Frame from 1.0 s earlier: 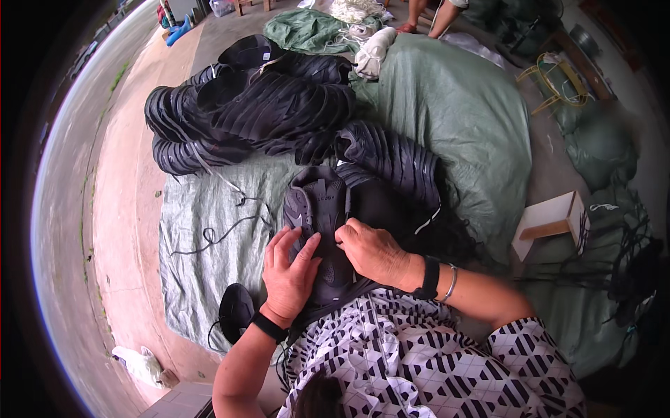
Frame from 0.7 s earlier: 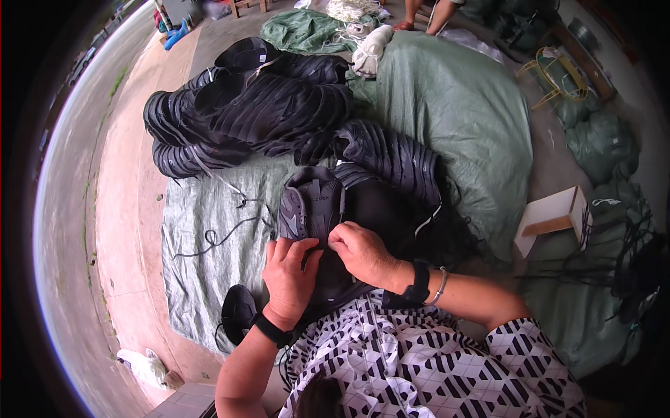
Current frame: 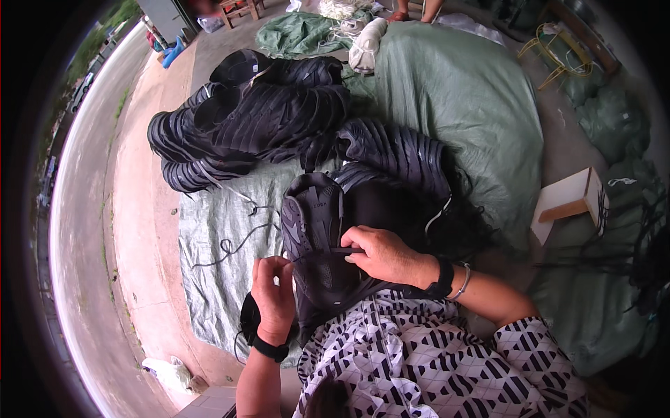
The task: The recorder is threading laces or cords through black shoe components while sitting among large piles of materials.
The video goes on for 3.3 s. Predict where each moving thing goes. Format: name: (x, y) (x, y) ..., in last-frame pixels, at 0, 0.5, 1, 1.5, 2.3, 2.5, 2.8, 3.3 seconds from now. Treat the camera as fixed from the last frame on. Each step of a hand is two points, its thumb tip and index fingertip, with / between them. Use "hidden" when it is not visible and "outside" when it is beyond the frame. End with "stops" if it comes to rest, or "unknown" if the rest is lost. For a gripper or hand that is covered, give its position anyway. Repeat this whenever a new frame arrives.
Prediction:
black shoelace: (319, 254) (312, 251) (335, 241) (336, 247) (306, 262) (326, 251) (334, 247) (344, 260)
left hand: (291, 266)/(286, 265) (241, 263)/(255, 269) (97, 326)/(96, 316) (129, 281)/(129, 272) (152, 351)/(147, 340) (125, 326)/(120, 313) (276, 225)/(295, 232) (335, 240)/(332, 240)
right hand: (348, 255)/(348, 246) (362, 268)/(369, 263) (611, 153)/(604, 140) (603, 149)/(593, 145) (642, 201)/(644, 187) (551, 187)/(548, 180) (364, 214)/(362, 211) (353, 249)/(353, 249)

